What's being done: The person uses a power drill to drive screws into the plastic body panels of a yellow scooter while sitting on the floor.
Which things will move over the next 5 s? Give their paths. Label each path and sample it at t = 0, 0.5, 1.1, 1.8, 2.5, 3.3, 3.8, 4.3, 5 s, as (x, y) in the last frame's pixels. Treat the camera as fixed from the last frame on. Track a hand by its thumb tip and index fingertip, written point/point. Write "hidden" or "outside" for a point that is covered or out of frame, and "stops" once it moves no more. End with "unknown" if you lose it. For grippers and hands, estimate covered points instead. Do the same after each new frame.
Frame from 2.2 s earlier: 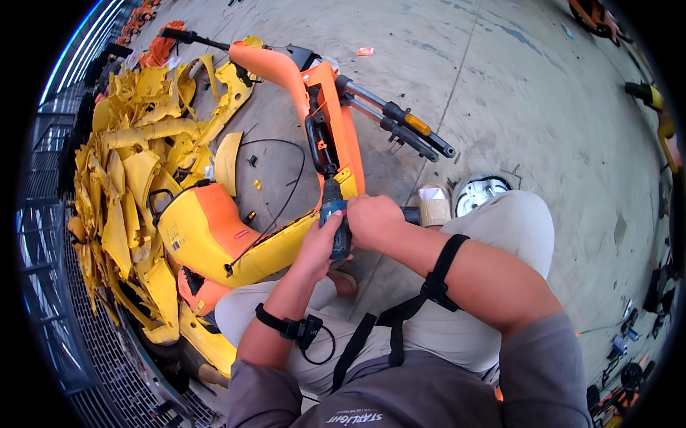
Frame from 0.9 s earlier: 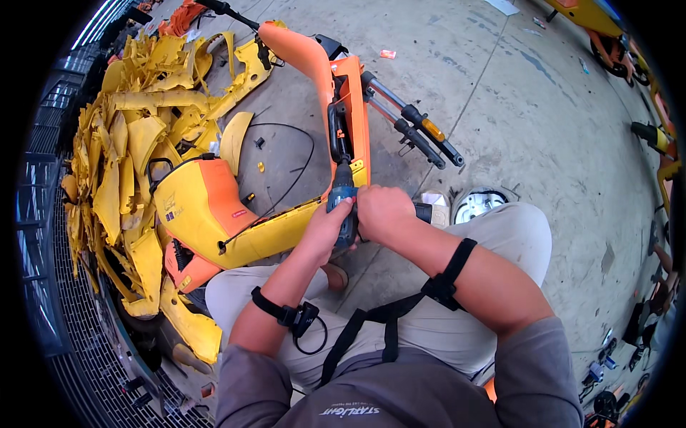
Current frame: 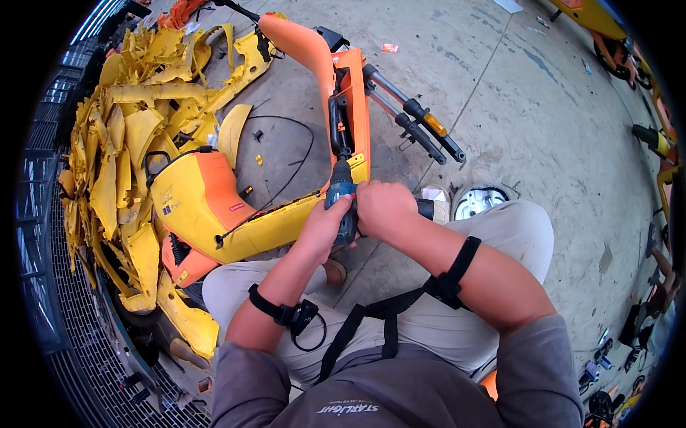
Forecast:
right hand: (364, 217)/(370, 200) (366, 211)/(371, 196) (371, 222)/(375, 200) (365, 221)/(365, 207) (360, 207)/(362, 201) stops

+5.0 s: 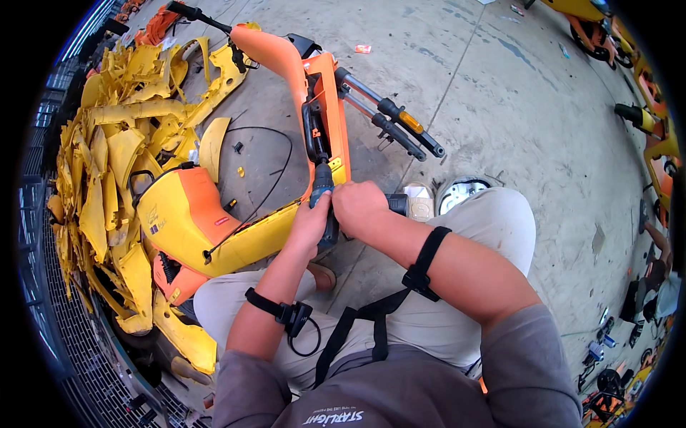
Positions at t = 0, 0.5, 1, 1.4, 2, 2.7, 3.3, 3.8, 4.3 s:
blue and black cordless drill: (325, 204) (328, 201) (328, 201) (328, 201) (331, 199) (331, 198) (342, 196) (347, 194) (350, 195)
left hand: (326, 191)/(331, 205) (325, 188)/(334, 197) (324, 188)/(334, 203) (327, 189)/(335, 200) (329, 186)/(333, 196) (330, 186)/(332, 197) (345, 185)/(342, 205) (350, 183)/(350, 200) (354, 184)/(351, 201)
right hand: (344, 207)/(345, 203) (350, 210)/(350, 201) (351, 211)/(350, 205) (350, 209)/(351, 203) (352, 207)/(353, 203) (354, 208)/(355, 202) (367, 204)/(366, 198) (374, 196)/(370, 188) (376, 198)/(373, 190)

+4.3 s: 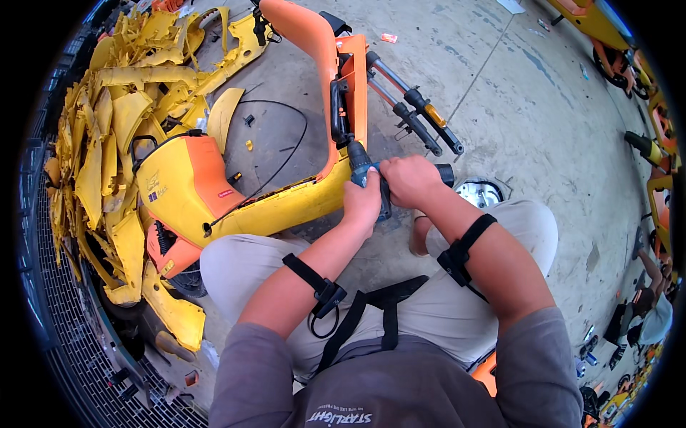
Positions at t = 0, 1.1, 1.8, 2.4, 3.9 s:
blue and black cordless drill: (368, 180) (359, 180) (388, 199) (362, 228) (401, 151)
left hand: (374, 169)/(366, 186) (365, 167)/(362, 185) (375, 184)/(380, 199) (335, 216)/(335, 234) (332, 204)/(340, 203)
right hand: (395, 186)/(393, 177) (387, 186)/(386, 180) (420, 209)/(418, 194) (388, 228)/(386, 219) (380, 162)/(382, 167)

